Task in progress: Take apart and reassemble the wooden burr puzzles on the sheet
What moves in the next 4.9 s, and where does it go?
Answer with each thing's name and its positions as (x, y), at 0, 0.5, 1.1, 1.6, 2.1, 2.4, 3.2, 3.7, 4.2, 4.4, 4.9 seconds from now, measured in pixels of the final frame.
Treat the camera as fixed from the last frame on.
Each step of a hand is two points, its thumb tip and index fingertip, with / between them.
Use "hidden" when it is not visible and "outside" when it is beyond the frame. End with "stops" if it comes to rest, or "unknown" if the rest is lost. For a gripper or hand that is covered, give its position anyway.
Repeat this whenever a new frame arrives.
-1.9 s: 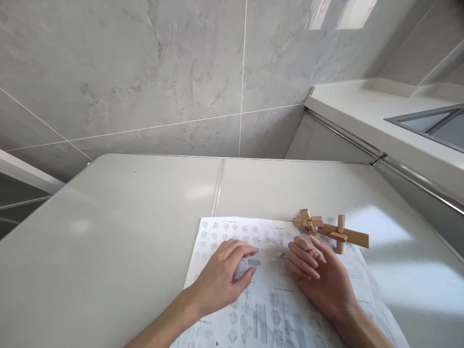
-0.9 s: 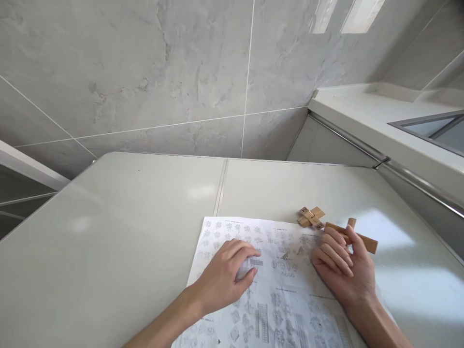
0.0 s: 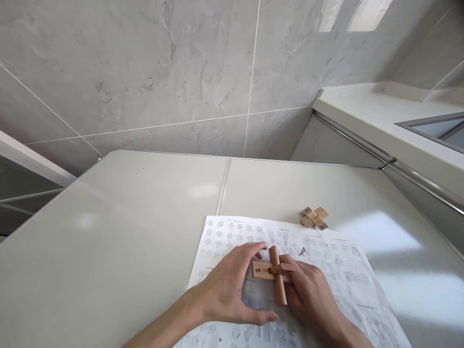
wooden slat with closed slot: (270, 271) (264, 267) (271, 266) (262, 271) (255, 276) (270, 279) (246, 255) (258, 273) (256, 278) (258, 279) (273, 291)
wooden slat with cross-shaped notch: (281, 270) (262, 268) (263, 261) (262, 263) (260, 274) (272, 289) (268, 270) (272, 264) stops
C-shaped wooden slat: (278, 276) (263, 271) (264, 277) (260, 281) (257, 276) (261, 280) (247, 253) (256, 270) (254, 261) (255, 262) (236, 239)
left hand: (275, 326)/(269, 246) (266, 303)/(267, 243) (268, 309)/(268, 242) (268, 316)/(267, 246) (261, 312)/(266, 244) (264, 291)/(275, 265) (260, 281)/(245, 241) (263, 308)/(259, 251) (262, 287)/(262, 260) (266, 301)/(269, 261) (241, 245)/(244, 245)
right hand: (287, 274)/(278, 280) (275, 277)/(270, 269) (278, 271)/(273, 265) (277, 274)/(271, 275) (275, 280)/(271, 285) (275, 331)/(268, 248) (263, 283)/(261, 250) (275, 277)/(270, 280) (275, 281)/(269, 285) (277, 276)/(271, 283) (290, 268)/(277, 269)

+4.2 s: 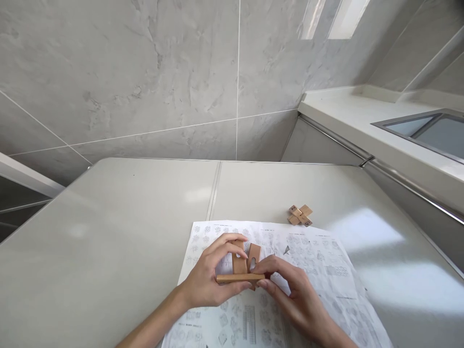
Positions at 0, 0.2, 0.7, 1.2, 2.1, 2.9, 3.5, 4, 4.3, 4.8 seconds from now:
wooden slat with closed slot: (241, 277) (242, 278) (256, 288) (269, 276) (259, 269) (228, 242) (210, 227) (211, 235) (203, 233) (203, 233)
wooden slat with cross-shaped notch: (254, 259) (254, 259) (254, 259) (254, 259) (247, 265) (220, 249) (203, 235) (208, 241) (194, 238) (194, 238)
C-shaped wooden slat: (240, 261) (241, 263) (224, 241) (233, 260) (234, 266) (216, 254) (203, 249) (192, 245) (186, 242) (186, 242)
left hand: (250, 287)/(249, 260) (253, 299)/(255, 260) (229, 247)/(232, 247) (236, 256)/(237, 236) (256, 294)/(248, 241) (239, 260)/(231, 225) (219, 237)/(209, 214) (226, 243)/(216, 217) (244, 261)/(250, 247) (245, 274)/(254, 269)
right hand: (261, 279)/(255, 284) (261, 274)/(257, 281) (273, 265)/(262, 268) (270, 252)/(265, 254) (266, 259)/(260, 253) (265, 266)/(256, 260) (262, 263)/(256, 262) (268, 264)/(261, 259) (312, 241)/(310, 228) (296, 223)/(299, 221)

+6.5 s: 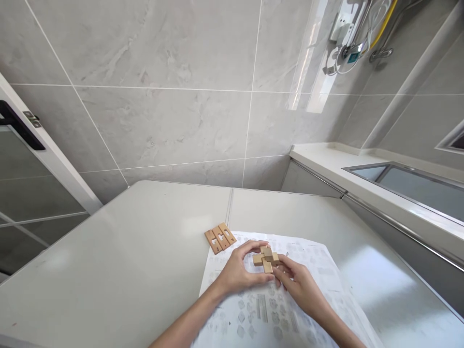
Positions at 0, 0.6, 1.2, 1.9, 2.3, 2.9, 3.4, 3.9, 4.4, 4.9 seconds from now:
left hand: (275, 282)/(270, 245) (276, 288)/(274, 255) (273, 288)/(271, 252) (279, 288)/(281, 266) (271, 276)/(266, 245) (267, 257)/(269, 263) (266, 256)/(267, 263) (255, 245)/(252, 248) (257, 272)/(248, 270) (272, 283)/(268, 251)
right hand: (271, 264)/(266, 266) (277, 268)/(269, 264) (275, 268)/(268, 261) (275, 263)/(268, 259) (277, 259)/(271, 253) (277, 262)/(268, 259) (279, 263)/(272, 270) (278, 259)/(272, 257) (274, 262)/(279, 270) (271, 269)/(265, 271)

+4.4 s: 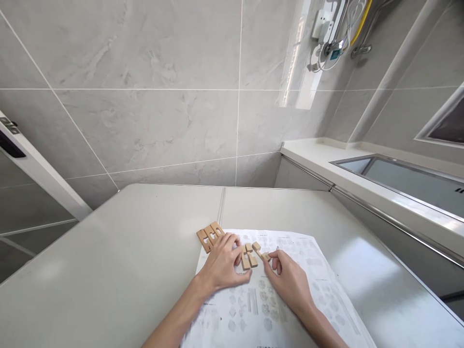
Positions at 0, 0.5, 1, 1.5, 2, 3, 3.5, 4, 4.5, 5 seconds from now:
wooden slat with closed slot: (218, 230) (218, 230) (218, 230) (218, 230) (218, 230) (218, 230) (220, 230) (245, 240) (256, 246) (257, 251)
wooden slat with cross-shaped notch: (211, 235) (211, 235) (211, 235) (211, 235) (211, 235) (211, 235) (215, 234) (240, 242) (249, 248) (249, 248)
C-shaped wooden slat: (204, 241) (204, 241) (204, 241) (204, 241) (204, 241) (204, 241) (208, 239) (230, 245) (226, 249) (232, 245)
small wooden burr puzzle: (252, 255) (248, 261) (233, 258) (203, 252) (203, 256) (196, 257) stops
left hand: (247, 270)/(238, 268) (262, 279)/(258, 248) (247, 274)/(238, 243) (213, 253)/(198, 234) (199, 240)/(194, 235) (206, 231)/(199, 228) (221, 242)/(219, 227) (245, 256)/(246, 238) (225, 254)/(230, 242) (233, 248)/(229, 247)
right hand: (264, 259)/(270, 265) (260, 265)/(255, 268) (263, 265)/(257, 267) (265, 266)/(258, 269) (265, 265)/(258, 268) (266, 265)/(258, 269) (266, 265)/(259, 269) (265, 264)/(258, 267) (267, 265)/(258, 258) (264, 268)/(253, 255)

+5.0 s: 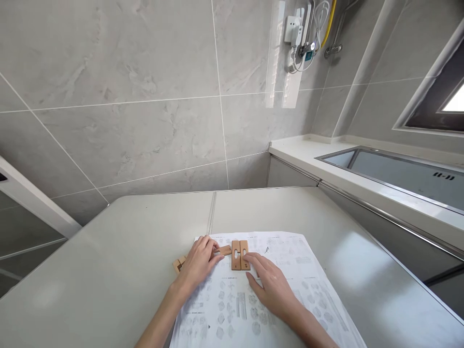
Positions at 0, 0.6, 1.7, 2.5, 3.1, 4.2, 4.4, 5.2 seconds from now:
wooden slat with closed slot: (245, 255) (259, 258) (252, 251) (250, 253) (248, 255) (240, 263) (241, 263) (217, 243)
C-shaped wooden slat: (222, 251) (223, 251) (242, 258) (243, 259) (242, 261) (242, 260) (243, 260) (219, 247)
left hand: (222, 254)/(219, 253) (223, 251)/(220, 259) (241, 261)/(243, 272) (239, 261)/(239, 274) (239, 263)/(241, 275) (239, 261)/(238, 276) (238, 261)/(237, 277) (219, 247)/(226, 250)
right hand: (252, 272)/(241, 260) (262, 263)/(262, 256) (256, 262)/(247, 253) (259, 268)/(248, 248) (258, 272)/(247, 251) (251, 278)/(238, 256) (249, 278)/(237, 257) (238, 271)/(235, 243)

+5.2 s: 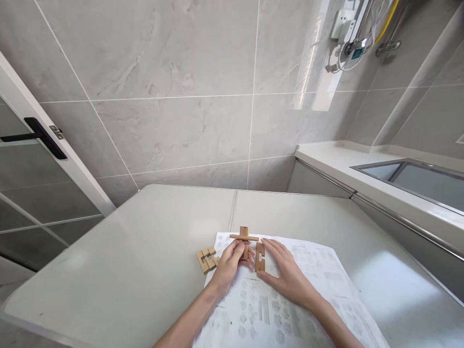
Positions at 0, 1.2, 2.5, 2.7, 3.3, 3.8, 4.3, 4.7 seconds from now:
wooden slat with closed slot: (244, 238) (252, 241) (253, 246) (257, 249) (258, 256) (260, 256) (263, 256) (276, 249)
wooden slat with cross-shaped notch: (260, 257) (276, 247) (264, 251) (265, 254) (265, 257) (260, 254) (259, 254) (275, 249)
C-shaped wooden slat: (244, 243) (251, 246) (256, 253) (259, 256) (261, 258) (263, 259) (265, 259) (276, 249)
left hand: (246, 242)/(251, 246) (253, 247)/(259, 249) (258, 252)/(262, 260) (261, 256)/(265, 265) (268, 272)/(264, 282) (267, 270)/(265, 288) (266, 270)/(267, 287) (261, 258)/(267, 289)
right hand: (260, 270)/(259, 241) (283, 252)/(279, 241) (275, 254)/(272, 252) (274, 256)/(268, 255) (272, 261)/(266, 261) (270, 259)/(264, 259) (271, 262)/(262, 259) (284, 254)/(277, 254)

